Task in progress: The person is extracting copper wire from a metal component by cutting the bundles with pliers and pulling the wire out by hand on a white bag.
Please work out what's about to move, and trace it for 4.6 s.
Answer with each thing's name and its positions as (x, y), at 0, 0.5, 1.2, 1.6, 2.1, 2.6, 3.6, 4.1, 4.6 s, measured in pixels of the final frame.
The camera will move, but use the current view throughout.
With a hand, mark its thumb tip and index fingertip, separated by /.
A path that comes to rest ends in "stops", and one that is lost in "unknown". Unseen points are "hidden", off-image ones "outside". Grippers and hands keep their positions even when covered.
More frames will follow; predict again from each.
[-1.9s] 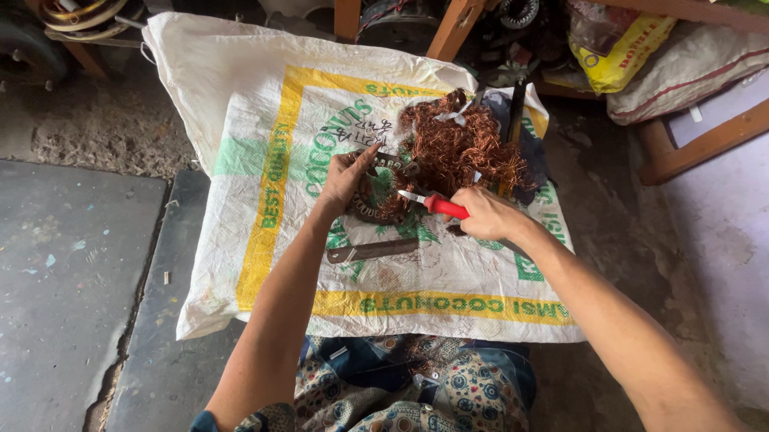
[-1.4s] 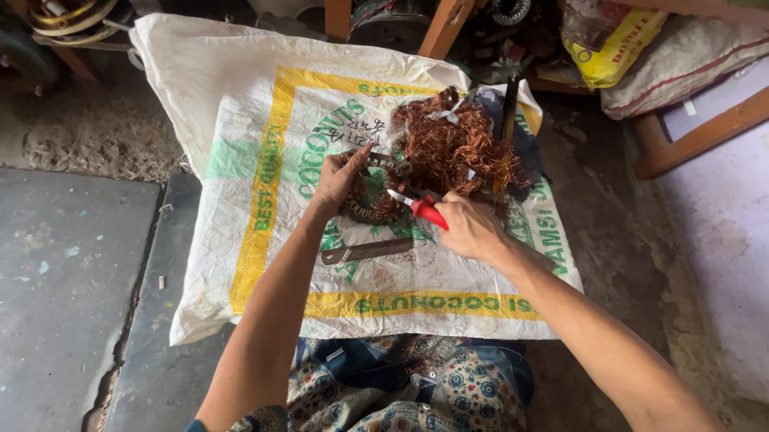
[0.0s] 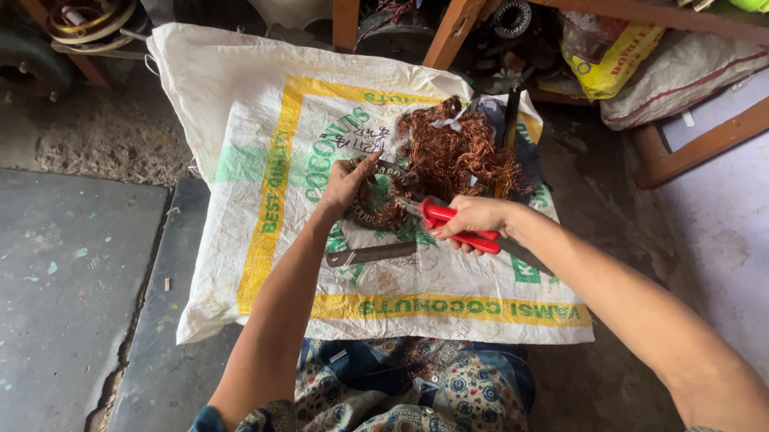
red-handled cutting pliers: (447, 220) (445, 226) (445, 234) (444, 235) (468, 198) (453, 216) (450, 187) (446, 192) (432, 208)
right hand: (439, 238)/(441, 238) (451, 250)/(449, 243) (445, 254)/(454, 247) (437, 259)/(441, 245) (456, 223)/(469, 221) (483, 224)/(480, 208) (478, 197)/(478, 181) (459, 206)/(468, 185) (448, 235)/(449, 234)

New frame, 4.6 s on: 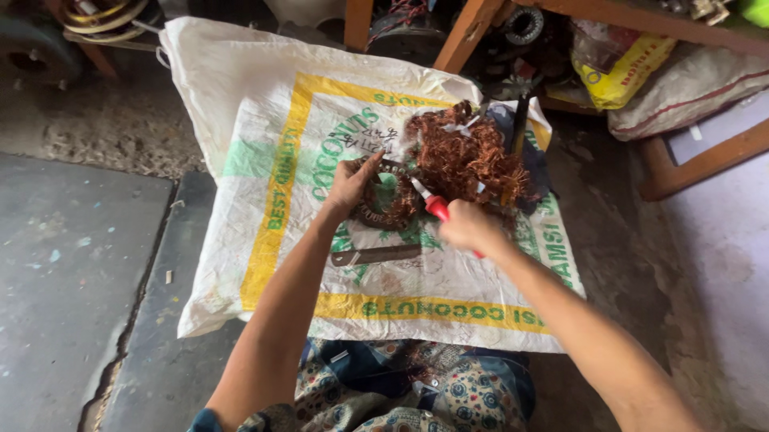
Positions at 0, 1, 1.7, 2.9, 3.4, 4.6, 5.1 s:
red-handled cutting pliers: (437, 208) (452, 213) (443, 202) (430, 210) (444, 210) (440, 221) (393, 133)
right hand: (453, 236)/(453, 234) (473, 239)/(481, 234) (458, 217)/(456, 224) (461, 222)/(451, 225) (458, 231)/(463, 226) (462, 230)/(461, 224) (394, 163)/(397, 162)

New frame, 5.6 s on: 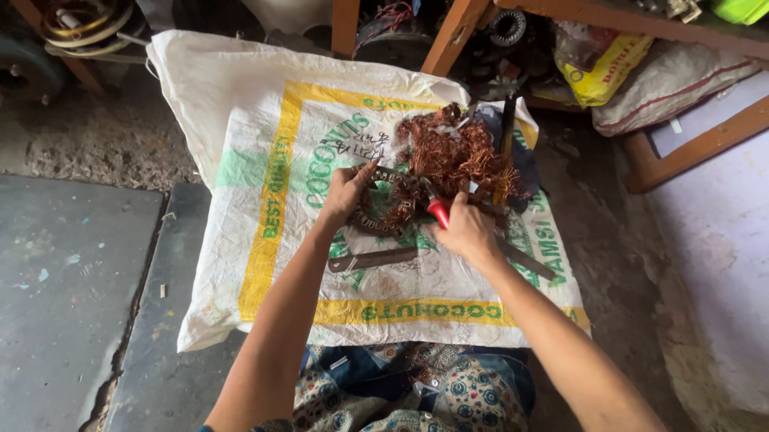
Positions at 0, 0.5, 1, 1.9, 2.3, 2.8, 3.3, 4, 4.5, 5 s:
red-handled cutting pliers: (439, 211) (440, 224) (441, 241) (441, 241) (441, 241) (444, 222) (457, 223) (494, 229) (472, 222) (458, 218)
metal stator with copper windings: (383, 203) (377, 202) (376, 200) (374, 203) (378, 203) (396, 195) (407, 201) (394, 179) (387, 190) (387, 188)
left hand: (372, 163)/(377, 172) (367, 166)/(367, 185) (365, 164)/(371, 173) (366, 167)/(372, 164) (366, 164)/(369, 166) (385, 175)/(366, 160) (391, 190)/(378, 191) (404, 164)/(396, 167) (403, 153)/(396, 170) (400, 154)/(389, 171)
right hand: (441, 227)/(464, 199) (407, 206)/(422, 201) (408, 193)/(413, 199) (404, 182)/(406, 188) (387, 182)/(405, 174) (431, 227)/(449, 212) (433, 228)/(448, 210) (462, 213)/(462, 212) (474, 248)/(471, 230) (467, 256)/(459, 241)

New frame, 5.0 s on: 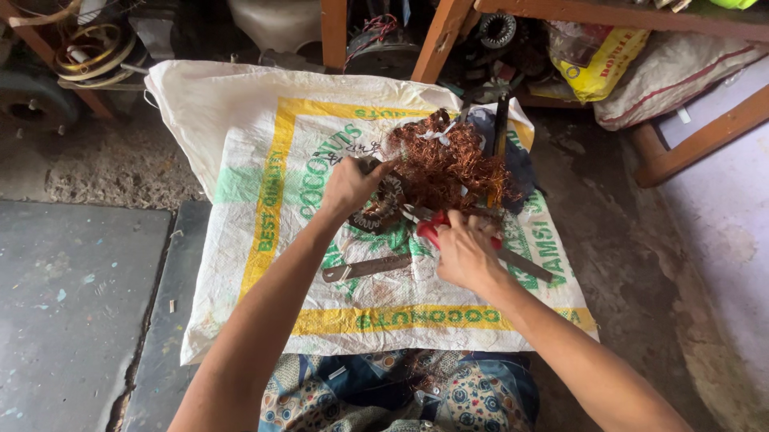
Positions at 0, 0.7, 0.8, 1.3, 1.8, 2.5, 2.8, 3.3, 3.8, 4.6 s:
red-handled cutting pliers: (433, 227) (419, 221) (420, 225) (436, 232) (442, 230) (434, 228) (441, 237) (430, 244) (428, 232) (413, 233)
left hand: (387, 164)/(379, 181) (395, 162)/(380, 192) (387, 163)/(373, 192) (393, 176)/(370, 191) (395, 172)/(372, 192) (404, 180)/(380, 194) (400, 182)/(391, 192) (397, 185)/(391, 170) (401, 172)/(375, 181) (394, 174)/(377, 174)
right hand: (460, 263)/(452, 248) (443, 235)/(445, 235) (448, 248)/(442, 245) (460, 241)/(452, 237) (472, 255)/(458, 233) (463, 250)/(463, 243) (449, 238)/(444, 244) (433, 267)/(439, 252) (450, 255)/(438, 240) (432, 247)/(428, 229)

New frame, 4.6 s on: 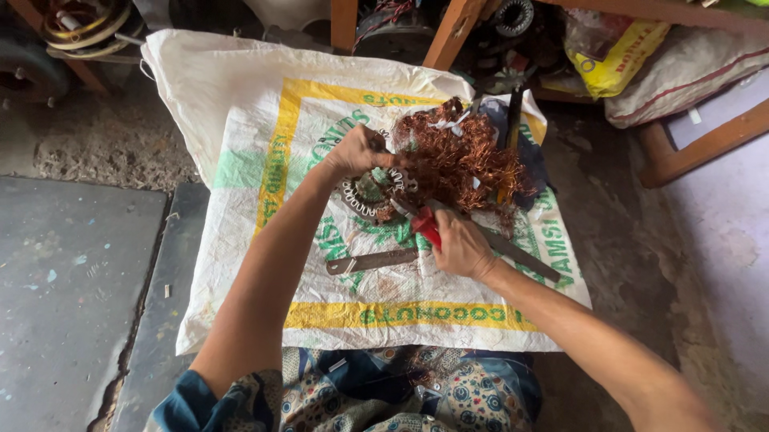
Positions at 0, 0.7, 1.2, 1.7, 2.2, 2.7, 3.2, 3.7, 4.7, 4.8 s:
red-handled cutting pliers: (425, 224) (456, 216) (459, 217) (458, 228) (458, 241) (450, 236) (436, 233) (430, 216) (461, 225) (457, 228)
left hand: (403, 163)/(384, 162) (415, 168)/(382, 169) (417, 177)/(382, 175) (418, 178)/(386, 172) (423, 179)/(392, 172) (417, 180)/(383, 178) (409, 177)/(376, 174) (399, 156)/(378, 161) (410, 176)/(375, 174) (409, 174)/(379, 172)
right hand: (438, 238)/(434, 221) (496, 238)/(483, 230) (487, 231)/(472, 234) (480, 256)/(453, 251) (466, 257)/(441, 245) (446, 239)/(441, 246) (445, 258)/(447, 252) (439, 222)/(443, 211) (489, 257)/(463, 244) (484, 259)/(456, 250)

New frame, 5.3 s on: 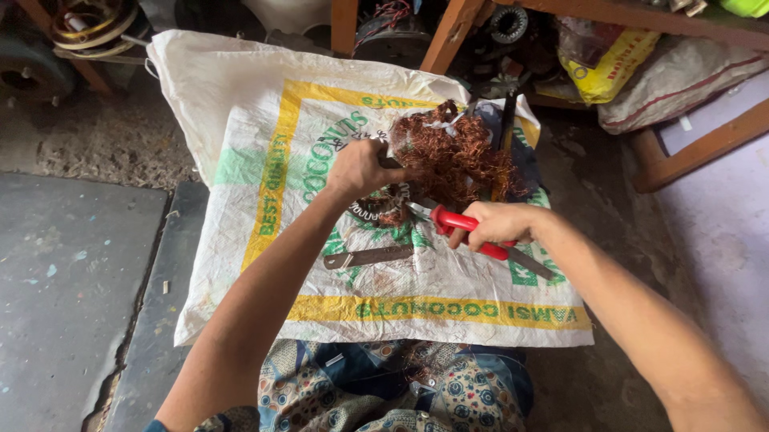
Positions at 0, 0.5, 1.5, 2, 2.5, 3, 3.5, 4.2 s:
red-handled cutting pliers: (457, 224) (456, 217) (448, 230) (456, 253) (479, 185) (458, 203) (447, 202) (449, 214)
left hand: (416, 174)/(384, 171) (436, 189)/(398, 177) (411, 164)/(380, 163) (404, 158)/(373, 166) (412, 165)/(378, 165) (413, 166)/(379, 165) (419, 170)/(385, 169) (414, 187)/(386, 174)
right hand: (477, 251)/(453, 247) (469, 229)/(475, 224) (467, 236)/(464, 215) (489, 276)/(478, 248) (516, 210)/(509, 195) (497, 228)/(490, 222) (486, 221)/(478, 208) (476, 221)/(469, 213)

